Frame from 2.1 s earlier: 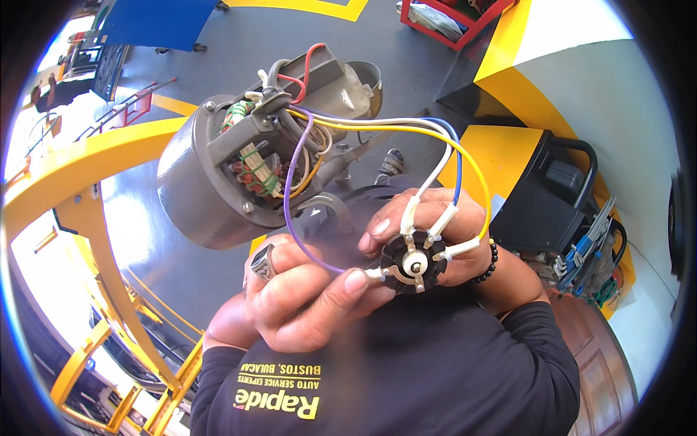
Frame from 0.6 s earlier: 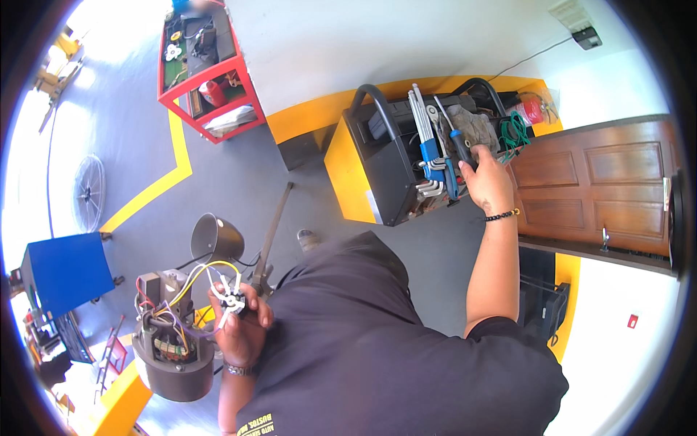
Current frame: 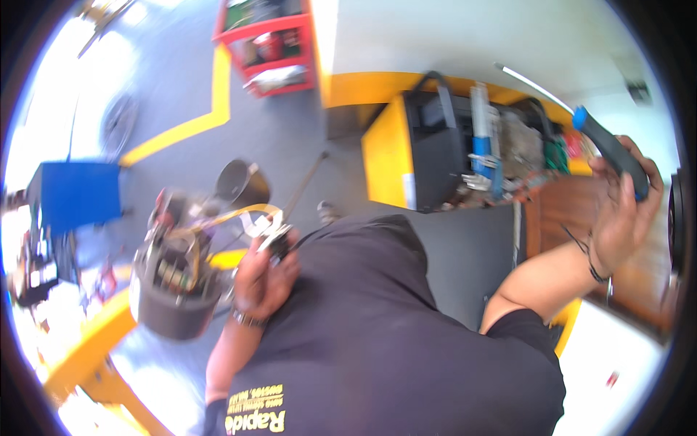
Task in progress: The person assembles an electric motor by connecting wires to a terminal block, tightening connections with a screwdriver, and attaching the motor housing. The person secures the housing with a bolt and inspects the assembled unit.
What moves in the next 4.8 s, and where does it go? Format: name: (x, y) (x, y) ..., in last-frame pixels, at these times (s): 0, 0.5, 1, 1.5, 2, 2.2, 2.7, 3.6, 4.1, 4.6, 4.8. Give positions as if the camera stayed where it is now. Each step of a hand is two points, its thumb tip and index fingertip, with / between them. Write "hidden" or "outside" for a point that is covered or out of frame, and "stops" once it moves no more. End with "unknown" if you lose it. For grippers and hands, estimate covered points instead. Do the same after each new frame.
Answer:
screwdriver with black and blue handle: (594, 131) (338, 249) (314, 249) (293, 265) (301, 288) (321, 280) (387, 203) (363, 122) (355, 133) (345, 156) (342, 150)
round black terminal switch with wires: (276, 237) (285, 214) (285, 215) (285, 215) (291, 221) (293, 220) (275, 220) stops
gray electric fan motor: (174, 278) (174, 278) (174, 278) (174, 278) (174, 278) (174, 278) (174, 278) (184, 258) (189, 252) (182, 274) (182, 274)
left hand: (259, 254)/(270, 225) (282, 222)/(284, 216) (284, 222)/(288, 217) (289, 218)/(290, 214) (297, 224)/(297, 221) (296, 225)/(295, 221) (293, 252)/(291, 234) (184, 313)/(169, 313) (183, 321)/(167, 309) (186, 315)/(160, 303) (180, 311)/(164, 298)
right hand: (625, 173)/(636, 146) (395, 273)/(410, 214) (348, 256)/(345, 204) (309, 272)/(310, 218) (334, 309)/(316, 284) (370, 299)/(340, 320) (469, 236)/(483, 176) (426, 122)/(405, 86) (412, 135)/(393, 100) (393, 160)/(378, 128) (393, 155)/(377, 123)

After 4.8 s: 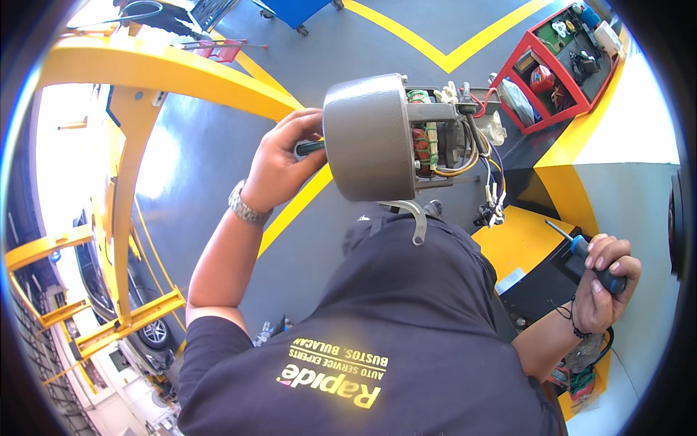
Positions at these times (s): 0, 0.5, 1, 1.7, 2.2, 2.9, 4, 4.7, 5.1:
screwdriver with black and blue handle: (585, 250) (585, 235) (587, 240) (583, 227) (573, 216) (580, 205) (547, 236) (535, 241) (539, 251)
round black terminal switch with wires: (491, 215) (491, 215) (491, 215) (491, 215) (491, 215) (491, 215) (491, 215) (498, 197) (467, 261)
gray electric fan motor: (394, 138) (396, 137) (396, 137) (396, 137) (396, 137) (396, 137) (393, 136) (392, 140) (377, 150)
left hand: (329, 150)/(330, 124) (323, 103)/(325, 107) (349, 152)/(354, 154) (163, 207)/(205, 170) (254, 295)/(268, 286) (355, 209)/(353, 207) (299, 157)/(303, 160) (290, 174)/(296, 161) (292, 136)/(295, 124)
right hand: (596, 288)/(614, 271) (598, 271)/(615, 251) (598, 264)/(612, 242) (592, 246)/(601, 223) (586, 236)/(593, 212) (602, 188)/(596, 187) (535, 227)/(536, 229) (523, 235)/(524, 224) (529, 241)/(531, 229)

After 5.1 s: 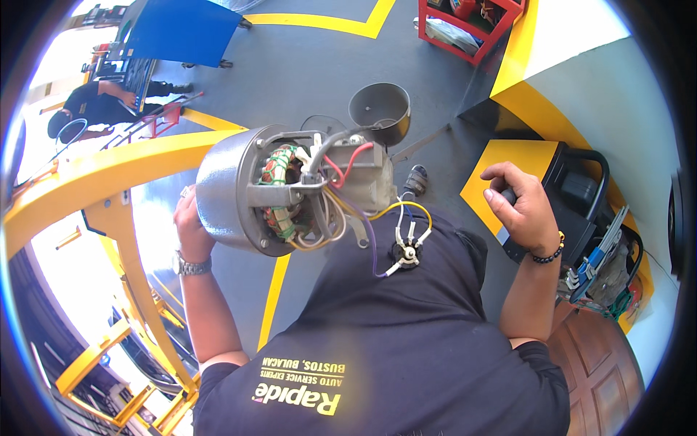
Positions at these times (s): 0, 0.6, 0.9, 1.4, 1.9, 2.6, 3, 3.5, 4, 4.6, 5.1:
screwdriver with black and blue handle: (506, 202) (473, 222) (459, 227) (449, 183) (454, 190) (386, 295) (375, 311) (356, 347) (341, 405) (391, 430) (333, 420)
round black terminal switch with wires: (407, 254) (409, 245) (416, 213) (415, 110) (408, 138) (376, 274) (386, 268) (390, 283) (337, 266) (373, 273) (388, 269)
gray electric fan motor: (272, 189) (272, 183) (270, 179) (267, 170) (269, 174) (277, 162) (294, 151) (253, 230) stops
small black switch knob: hidden hidden hidden hidden hidden hidden hidden (333, 338) (288, 295) (310, 329) (308, 338)
left hand: (219, 199)/(215, 189) (213, 198)/(206, 179) (215, 219)/(200, 206) (242, 242)/(224, 223) (231, 232)/(231, 219) (228, 139)/(233, 125) (233, 128)/(232, 105) (307, 314)/(316, 287) (290, 310)/(314, 275) (338, 329)/(310, 320) (327, 348)/(307, 323)
right hand: (490, 195)/(489, 179) (454, 222)/(454, 199) (437, 241)/(430, 193) (430, 156)/(416, 115) (433, 166)/(427, 148) (362, 301)/(363, 271) (349, 314)/(354, 286) (339, 346)/(336, 323) outside/(370, 435) outside outside

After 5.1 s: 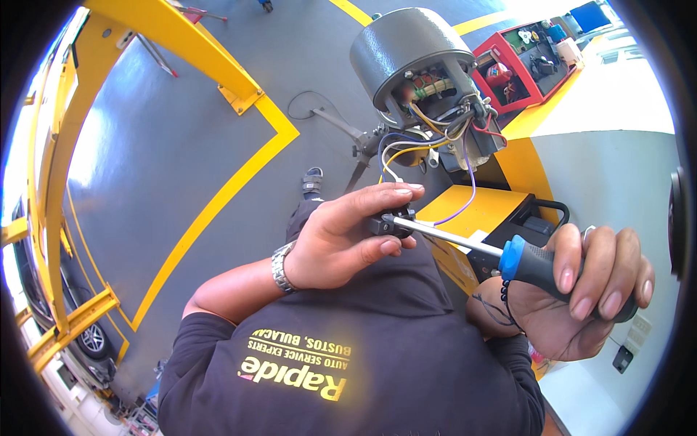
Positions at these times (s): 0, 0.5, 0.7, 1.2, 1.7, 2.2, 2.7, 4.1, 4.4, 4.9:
screwdriver with black and blue handle: (528, 264) (514, 288) (508, 298) (504, 294) (514, 275) (506, 286) (501, 287) (525, 291) (550, 309) (441, 243)
round black terminal switch with wires: (400, 220) (398, 215) (401, 210) (403, 218) (403, 220) (396, 219) (394, 220) (402, 223) (405, 223) (417, 222)
small black switch knob: (379, 225) (374, 216) (374, 215) (376, 225) (380, 227) (371, 224) (374, 220) (386, 216) (389, 214) (395, 212)
left hand: (394, 248)/(410, 192) (378, 235)/(404, 196) (380, 232)/(406, 200) (379, 242)/(409, 212) (385, 249)/(423, 204) (374, 245)/(398, 212) (371, 241)/(399, 206) (382, 237)/(409, 207) (388, 236)/(413, 202) (395, 236)/(419, 201)
right hand: (604, 333)/(639, 298) (564, 376)/(617, 343) (556, 400)/(610, 346) (530, 390)/(580, 270) (569, 319)/(584, 252) (537, 350)/(576, 280) (541, 364)/(568, 287) (576, 339)/(594, 294) (567, 347)/(581, 316) (400, 247)/(428, 201)

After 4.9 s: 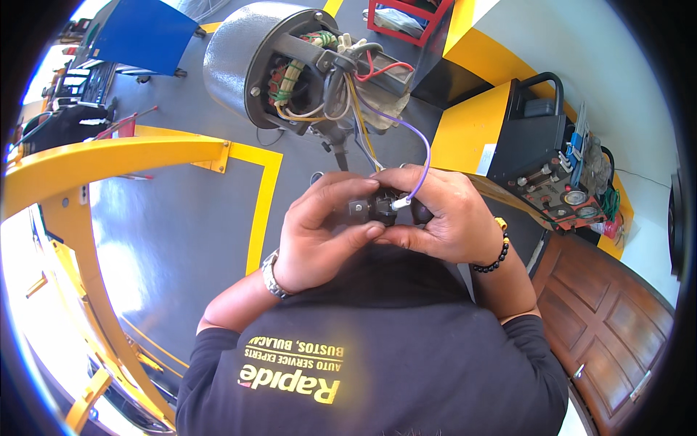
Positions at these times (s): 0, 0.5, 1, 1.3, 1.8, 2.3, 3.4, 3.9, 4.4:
screwdriver with black and blue handle: (421, 213) hidden hidden hidden (583, 243) (531, 139) (407, 200) (416, 245) (421, 274)
left hand: (375, 229)/(373, 186) (379, 234)/(375, 192) (361, 225)/(365, 207) (354, 227)/(360, 209) (367, 232)/(376, 204) (376, 213)/(370, 180) (381, 218)/(379, 182) stops
right hand: (383, 238)/(381, 180) (406, 234)/(390, 192) stops

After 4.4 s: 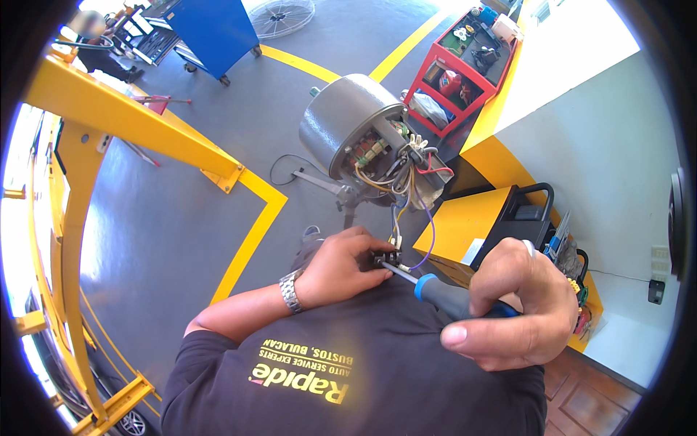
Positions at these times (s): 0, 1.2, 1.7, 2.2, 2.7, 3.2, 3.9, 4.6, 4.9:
screwdriver with black and blue handle: (444, 295) (460, 297) hidden hidden hidden hidden hidden hidden hidden
round black terminal switch with wires: (393, 259) (397, 260) (408, 265) (430, 269) (407, 239) (401, 236) (408, 237) (408, 240) (413, 248)
small black switch knob: (376, 259) (379, 259) (388, 264) (385, 261) (573, 268) hidden hidden hidden hidden
left hand: (385, 275)/(392, 248) (387, 274)/(392, 249) (398, 282)/(399, 252) (404, 276)/(416, 240) (569, 277)/(575, 266) (586, 254)/(602, 242) unknown
right hand: (459, 374)/(450, 331) (477, 354)/(504, 327) (407, 299)/(421, 244) (424, 280)/(424, 249) (400, 256)/(395, 228) (398, 256)/(389, 230) (408, 258)/(393, 231) (400, 270)/(390, 244) (403, 265)/(393, 239)

